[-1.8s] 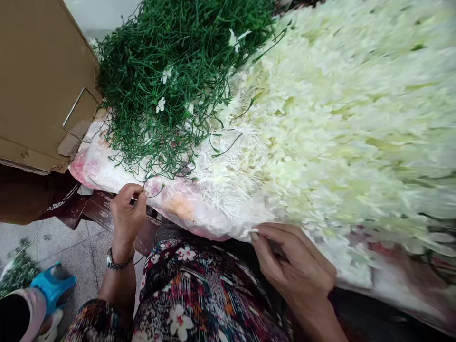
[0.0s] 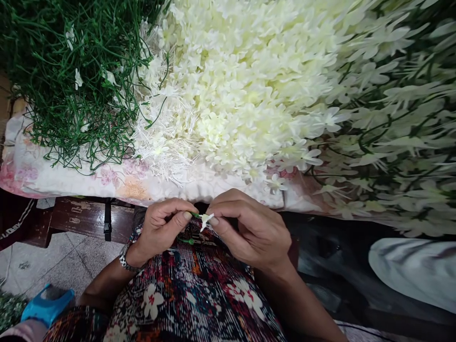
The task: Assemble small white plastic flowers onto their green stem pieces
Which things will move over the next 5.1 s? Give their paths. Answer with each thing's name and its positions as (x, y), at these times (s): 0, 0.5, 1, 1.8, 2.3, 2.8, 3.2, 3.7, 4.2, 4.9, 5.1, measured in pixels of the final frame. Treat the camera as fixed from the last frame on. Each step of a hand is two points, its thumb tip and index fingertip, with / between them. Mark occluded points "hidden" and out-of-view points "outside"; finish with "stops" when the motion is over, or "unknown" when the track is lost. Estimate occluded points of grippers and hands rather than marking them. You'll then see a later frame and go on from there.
green plastic stem piece: (195, 216) (196, 218) (200, 225) (202, 230) (203, 225) (196, 215) (193, 212) (191, 211) (195, 215) (198, 220) (200, 222)
small white plastic flower: (205, 220) (202, 223) (207, 228) (209, 230) (209, 224) (203, 214) (201, 211) (198, 211) (200, 214) (203, 219) (205, 221)
left hand: (190, 213)/(198, 215) (193, 216)/(202, 216) (196, 222)/(205, 227) (196, 225)/(199, 239) (199, 220)/(206, 228) (197, 213)/(202, 219) (193, 211)/(198, 215) (191, 211)/(196, 211) (191, 215)/(200, 215) (195, 218)/(203, 220) (197, 221)/(206, 223)
right hand: (212, 221)/(208, 218) (210, 223)/(204, 222) (211, 228)/(207, 226) (210, 229)/(208, 229) (211, 223)/(209, 223) (206, 215)/(206, 212) (203, 211)/(206, 211) (201, 212)/(201, 209) (203, 213)/(202, 214) (207, 219)/(206, 219) (207, 221)/(207, 221)

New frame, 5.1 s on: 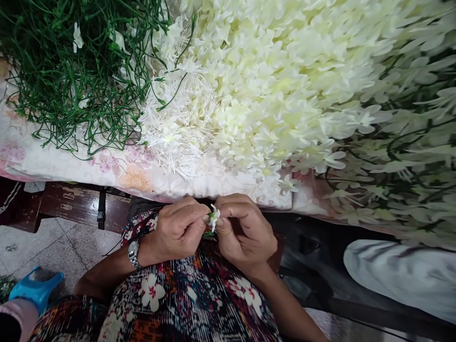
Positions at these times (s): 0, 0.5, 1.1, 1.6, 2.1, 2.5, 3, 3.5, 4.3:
green plastic stem piece: (209, 219) (208, 221) (207, 215) (199, 212) (198, 210) (198, 210) (198, 212) (200, 212) (207, 210)
small white plastic flower: (214, 218) (213, 219) (213, 215) (206, 213) (204, 209) (205, 209) (204, 210) (207, 210) (214, 207)
left hand: (205, 217)/(215, 221) (203, 218)/(212, 225) (206, 214)/(212, 221) (202, 211)/(205, 212) (200, 210)/(201, 208) (197, 209)/(201, 210) (197, 209)/(202, 216) (199, 210)/(206, 215) (206, 208)/(213, 213)
right hand: (216, 218)/(217, 218) (215, 218)/(216, 220) (215, 216)/(217, 216) (210, 214)/(211, 214) (211, 213)/(213, 211) (209, 211)/(210, 211) (208, 212)/(209, 214) (209, 212)/(208, 214) (213, 211)/(213, 209)

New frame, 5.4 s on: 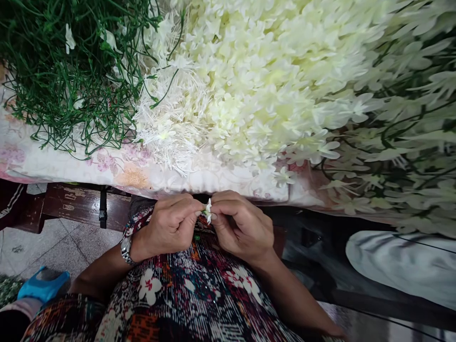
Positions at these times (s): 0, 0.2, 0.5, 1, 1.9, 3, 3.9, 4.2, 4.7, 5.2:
small white plastic flower: (208, 211) (208, 211) (207, 209) (208, 211) (205, 209) (203, 209) (201, 206) (200, 209) stops
left hand: (198, 211)/(208, 215) (199, 211)/(208, 218) (198, 210)/(206, 214) (201, 212)/(207, 218) (198, 209)/(205, 217) (193, 209)/(200, 214) (192, 207)/(197, 212) (192, 210)/(198, 215) stops
right hand: (210, 214)/(209, 214) (210, 213)/(209, 214) (209, 213)/(208, 214) (210, 214)/(209, 215) (208, 211)/(206, 212) (206, 213)/(203, 213) (206, 212)/(200, 210) (206, 214)/(200, 214) stops

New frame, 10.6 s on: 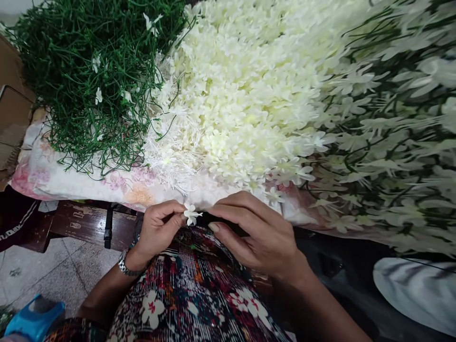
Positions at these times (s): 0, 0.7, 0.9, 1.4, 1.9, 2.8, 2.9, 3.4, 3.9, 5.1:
green plastic stem piece: (182, 218) (191, 217) (189, 219) (189, 222) (189, 218) (190, 219) (190, 220) hidden hidden (194, 225)
small white plastic flower: (190, 215) (196, 218) (194, 219) (192, 222) (192, 217) (193, 217) (193, 217) (194, 224) (195, 231) (196, 223)
left hand: (188, 215)/(190, 222) (189, 219)/(196, 223) (188, 219)/(192, 226) (187, 221)/(191, 229) (185, 218)/(191, 220) (184, 220)/(187, 232) (184, 221)/(187, 233) (184, 228)/(182, 241) (187, 232)/(185, 245) (188, 226)/(191, 231)
right hand: (216, 225)/(209, 213) (203, 219)/(197, 218) (201, 221)/(195, 219) (198, 224)/(196, 225) (199, 220)/(194, 218) (200, 221)/(193, 218) (201, 221)/(194, 220) (200, 228)/(194, 229) (200, 234)/(196, 236) (200, 225)/(197, 227)

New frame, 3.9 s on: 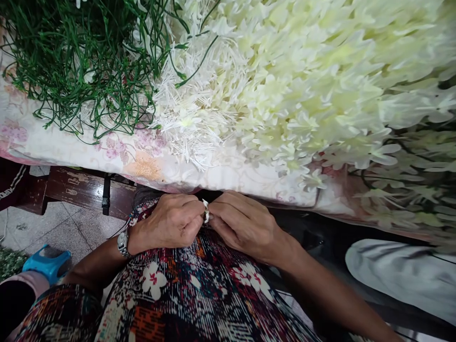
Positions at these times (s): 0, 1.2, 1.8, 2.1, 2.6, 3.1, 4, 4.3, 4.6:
green plastic stem piece: hidden (205, 205) (198, 198) (201, 198) (181, 207) (158, 185) (163, 135) (160, 134) (157, 134)
small white plastic flower: (206, 212) (209, 203) (205, 195) (188, 190) (155, 209) (133, 192) (149, 157) (165, 145) (134, 140)
left hand: (196, 212)/(193, 226) (199, 205)/(201, 210) (197, 199)/(203, 205) (184, 196)/(190, 198) (190, 209)/(188, 201) (166, 186)/(175, 184) (171, 142)/(178, 125) (171, 133)/(182, 129) (179, 132)/(181, 141)
right hand: (212, 215)/(207, 218) (216, 206)/(212, 209) (223, 208)/(219, 199) (208, 211)/(210, 183) (196, 208)/(187, 205) (198, 170)/(197, 170) (216, 165)/(209, 155) (219, 165)/(210, 154) (229, 165)/(224, 158)

